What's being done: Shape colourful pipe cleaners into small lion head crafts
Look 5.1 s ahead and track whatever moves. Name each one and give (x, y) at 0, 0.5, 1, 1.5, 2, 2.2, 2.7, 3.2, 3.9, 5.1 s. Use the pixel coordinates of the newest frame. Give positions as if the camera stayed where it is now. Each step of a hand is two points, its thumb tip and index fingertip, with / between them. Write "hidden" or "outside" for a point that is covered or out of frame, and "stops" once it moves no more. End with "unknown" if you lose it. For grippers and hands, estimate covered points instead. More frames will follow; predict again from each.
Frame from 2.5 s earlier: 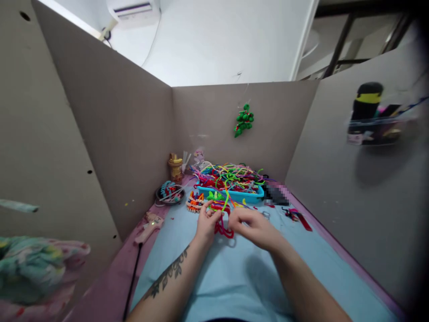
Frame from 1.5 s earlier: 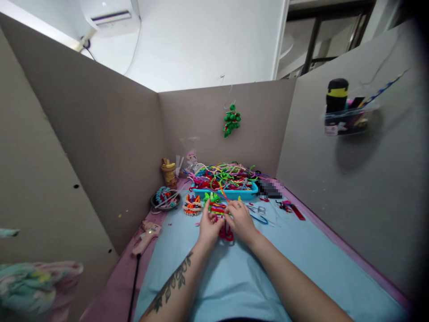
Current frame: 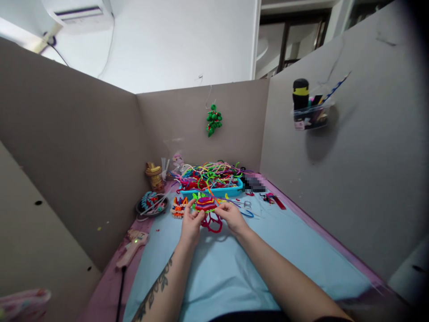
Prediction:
red striped pipe cleaner lion head frame: (208, 210) (208, 211) (209, 210) (209, 211) (211, 205) (206, 207) (210, 204) (214, 201) (212, 203) (205, 209)
left hand: (204, 210)/(195, 201) (205, 210)/(197, 202) (206, 211)/(199, 202) (203, 209)/(198, 201) (209, 213)/(200, 203) (213, 215)/(196, 201) (213, 216)/(200, 201) (217, 219)/(211, 218) (218, 220)/(213, 217) (208, 214)/(195, 205)
right hand: (214, 209)/(218, 213) (214, 208)/(218, 211) (216, 207)/(220, 209) (214, 210)/(219, 208) (216, 208)/(220, 207) (213, 210)/(217, 209) (217, 207)/(220, 207) (221, 204)/(225, 204) (218, 206)/(221, 206) (213, 214)/(212, 217)

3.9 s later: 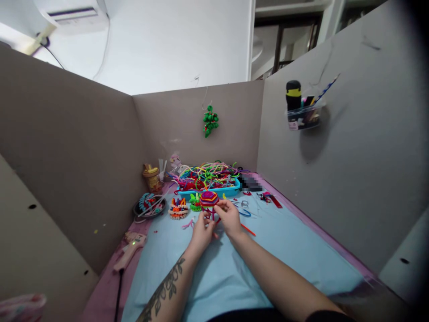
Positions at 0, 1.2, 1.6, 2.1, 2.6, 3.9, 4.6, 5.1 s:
red striped pipe cleaner lion head frame: (209, 203) (203, 210) (201, 208) (199, 206) (198, 207) (199, 209) stops
left hand: (216, 220)/(211, 217) (206, 215)/(193, 206) (206, 215)/(191, 204) (203, 212)/(189, 206) (202, 212)/(191, 205) (206, 214)/(191, 200) (205, 213)/(187, 202) (203, 212)/(184, 201)
right hand: (216, 206)/(219, 206) (211, 215)/(209, 218) (209, 216)/(208, 221) (205, 218)/(205, 214) (206, 217)/(202, 211) (212, 213)/(205, 215) (212, 215)/(204, 216) (211, 217)/(203, 217)

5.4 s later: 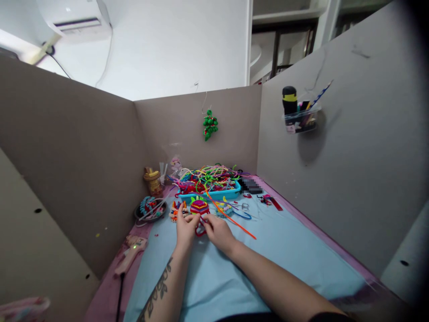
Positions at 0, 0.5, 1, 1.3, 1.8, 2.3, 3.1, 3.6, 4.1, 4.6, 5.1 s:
red striped pipe cleaner lion head frame: (200, 211) (199, 211) (202, 212) (203, 210) (204, 209) (204, 213) (203, 223) (200, 216) (202, 218) (207, 221) (206, 218)
left hand: (200, 214)/(183, 204) (197, 211)/(183, 204) (198, 212)/(186, 207) (201, 214)/(188, 205) (206, 217)/(196, 205) (205, 219)/(201, 211) (199, 212)/(198, 206) (205, 220)/(198, 204) (208, 225)/(198, 204) (209, 227)/(210, 211) (210, 226)/(204, 208)
right hand: (206, 224)/(202, 224) (202, 233)/(202, 237) (205, 233)/(203, 237) (204, 232)/(203, 234) (206, 217)/(207, 221) (212, 218)/(208, 220) (208, 221)/(205, 222) (209, 216)/(207, 218) (210, 213)/(210, 220) (213, 213)/(215, 219) (213, 213)/(211, 213)

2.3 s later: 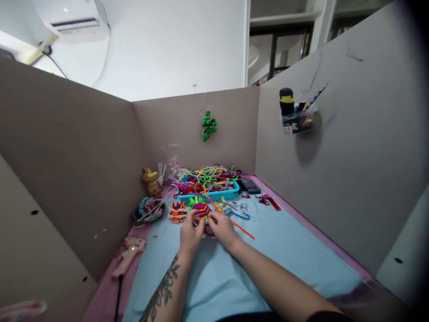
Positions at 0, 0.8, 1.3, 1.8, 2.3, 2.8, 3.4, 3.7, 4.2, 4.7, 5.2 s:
red striped pipe cleaner lion head frame: (202, 214) (201, 224) (199, 217) (201, 218) (205, 221) (205, 219) (203, 218) (202, 216) (201, 216) (195, 212) (210, 228)
left hand: (204, 219)/(200, 212) (198, 213)/(197, 207) (203, 221)/(197, 205) (207, 225)/(197, 205) (208, 227)/(208, 212) (208, 227)/(203, 209) (209, 226)/(198, 205) (207, 222)/(194, 203) (194, 211)/(192, 207) (184, 210)/(185, 207) (196, 213)/(196, 210)
right hand: (211, 218)/(207, 221) (207, 222)/(203, 222) (208, 217)/(206, 219) (209, 213)/(209, 220) (211, 213)/(214, 220) (211, 214)/(210, 214) (209, 212)/(208, 216) (211, 209)/(210, 218) (211, 210)/(207, 212) (215, 206)/(213, 206) (217, 206)/(217, 212)

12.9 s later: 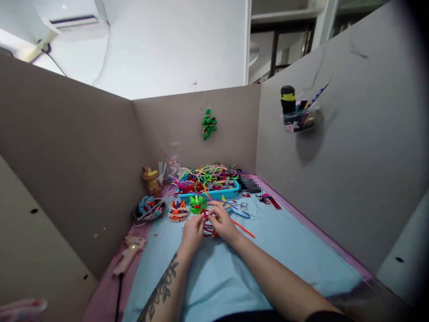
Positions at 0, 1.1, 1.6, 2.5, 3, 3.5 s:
red striped pipe cleaner lion head frame: (208, 226) (209, 225) (208, 223) (207, 229) (203, 215) (207, 218)
left hand: (205, 219)/(208, 224) (204, 216)/(206, 223) (204, 215)/(204, 220) (199, 213)/(199, 220) (186, 209)/(187, 213) (191, 210)/(191, 214)
right hand: (211, 216)/(209, 219) (212, 215)/(209, 219) (213, 212)/(212, 214) (212, 211)/(209, 211) (213, 209)/(208, 207) (215, 213)/(211, 206)

